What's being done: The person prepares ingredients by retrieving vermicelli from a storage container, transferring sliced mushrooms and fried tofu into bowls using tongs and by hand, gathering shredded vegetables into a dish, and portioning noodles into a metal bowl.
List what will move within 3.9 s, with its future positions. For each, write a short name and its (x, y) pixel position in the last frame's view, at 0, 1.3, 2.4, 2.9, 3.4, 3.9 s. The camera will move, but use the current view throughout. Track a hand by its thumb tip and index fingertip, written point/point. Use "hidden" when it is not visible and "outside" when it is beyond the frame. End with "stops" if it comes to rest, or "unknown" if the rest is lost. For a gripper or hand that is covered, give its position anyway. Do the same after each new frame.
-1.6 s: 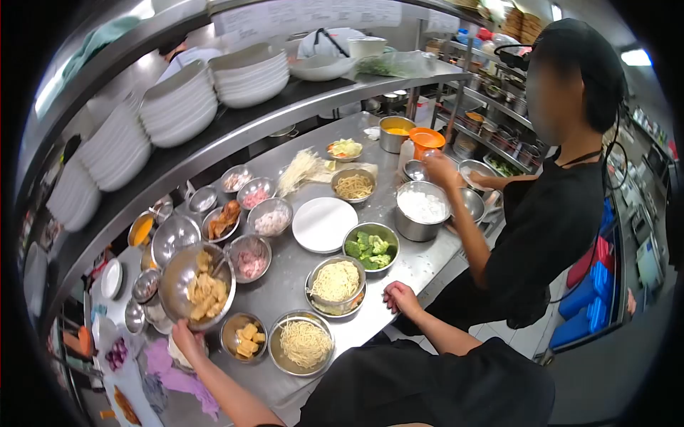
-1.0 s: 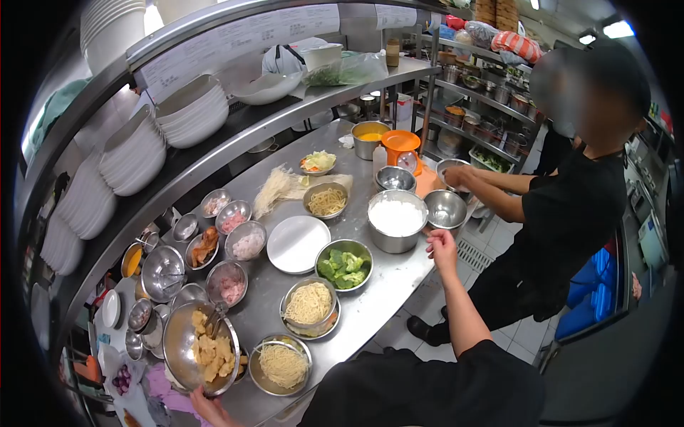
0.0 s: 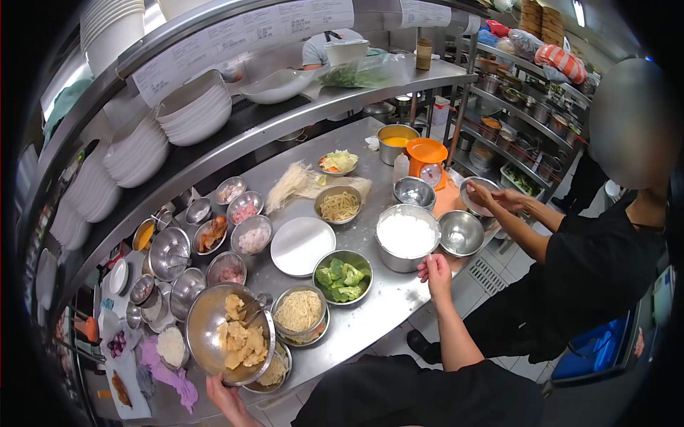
large steel mixing bowl: (230, 334) (235, 345) (152, 395) (161, 399) (171, 360) (160, 341)
metal tongs: (254, 311) (252, 330) (163, 359) (181, 366) (226, 340) (224, 342)
small steel bowl: (414, 193) (414, 193) (205, 330) (209, 369) stops
pile of pale yellow food slices: (242, 341) (245, 352) (162, 398) (171, 401) (189, 367) (208, 365)
left hand: (217, 372)/(217, 373) (225, 381)/(223, 377) outside outside/(157, 425) (160, 393)/(159, 391) (145, 381)/(144, 381)
right hand: (430, 254)/(425, 258) (453, 206)/(450, 204) (208, 319)/(210, 310) (201, 355)/(206, 352) (196, 365)/(195, 352) (188, 363)/(185, 349)

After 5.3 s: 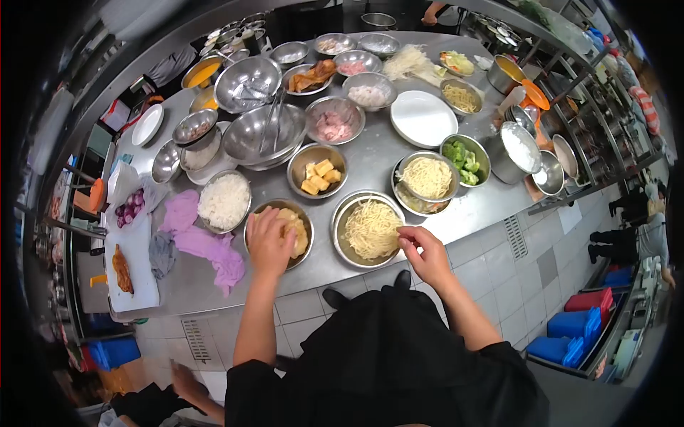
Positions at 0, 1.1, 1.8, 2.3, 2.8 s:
steel bowl of thick noodles: (461, 97) (461, 97) (469, 76) stops
round white plate: (423, 118) (423, 118) (423, 118) (426, 101) (449, 61)
bundle of white vermicelli: (406, 62) (412, 60) (425, 52) (433, 47) (433, 47)
left hand: (292, 228)/(287, 221) (413, 71)/(406, 61) (439, 60)/(433, 51) (422, 76)/(417, 75) (432, 45)/(429, 42)
right hand: (405, 240)/(400, 230) (494, 115)/(489, 104) (476, 84)/(477, 87) (499, 94)/(495, 86) (511, 164)/(506, 164)

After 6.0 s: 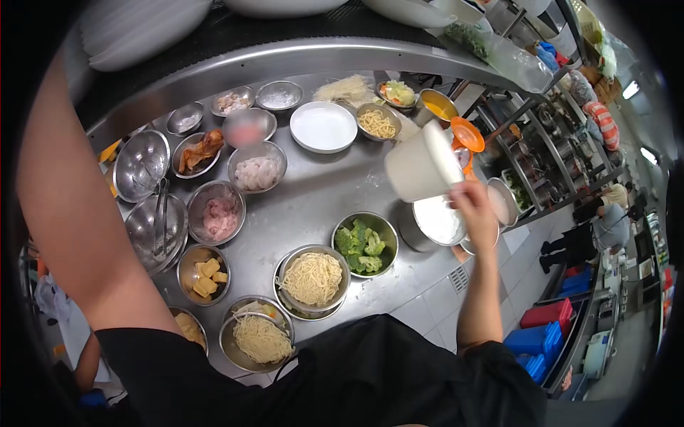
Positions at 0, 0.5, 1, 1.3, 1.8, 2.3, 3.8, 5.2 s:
steel bowl of thick noodles: (377, 122) (377, 122) (377, 122) (377, 122) (377, 122) (377, 106) (434, 304) (435, 310)

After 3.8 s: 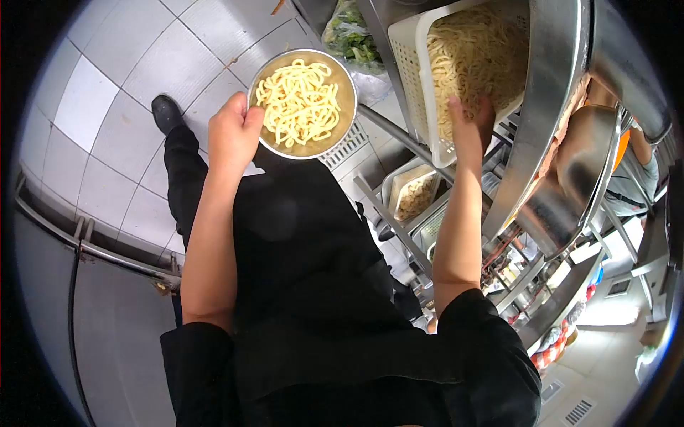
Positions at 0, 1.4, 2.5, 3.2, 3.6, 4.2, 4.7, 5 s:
steel bowl of thick noodles: (302, 104) (294, 104) (373, 172) (458, 164) (454, 142) (433, 113) (440, 123) (441, 132)
handful of thick noodles: hidden hidden hidden (499, 220) (455, 154) hidden hidden hidden
left hand: (256, 104)/(243, 115) (248, 93)/(232, 103) (351, 146)/(332, 145) (455, 132)/(439, 123) (453, 98)/(441, 88) (419, 61)/(402, 51) (424, 78)/(408, 68) (428, 86)/(413, 75)
right hand: (451, 91)/(481, 85) (484, 123)/(493, 128) (507, 124)/(497, 111) (508, 223)/(513, 214) (494, 188)/(504, 172) (468, 119)/(473, 119) (477, 126)/(475, 122) (534, 195)/(526, 182)

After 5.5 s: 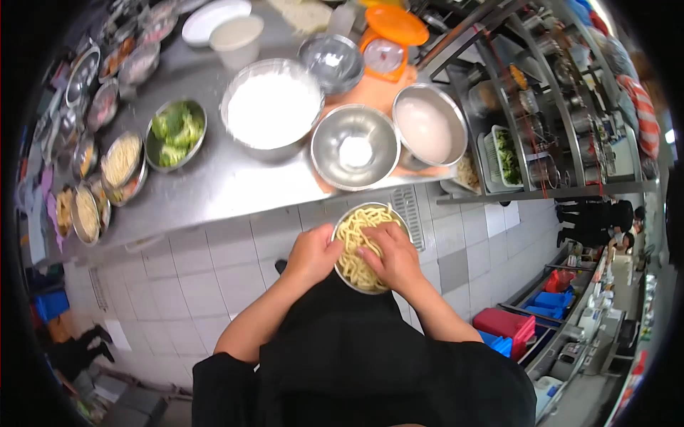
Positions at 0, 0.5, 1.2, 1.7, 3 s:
steel bowl of thick noodles: (370, 248) (418, 9) (411, 13) outside outside
left hand: (338, 236)/(329, 238) (397, 3)/(391, 11) (390, 4)/(379, 15) outside (147, 43)/(149, 45)
right hand: (362, 245)/(368, 226) outside (417, 1)/outside outside (373, 34)/(363, 25)

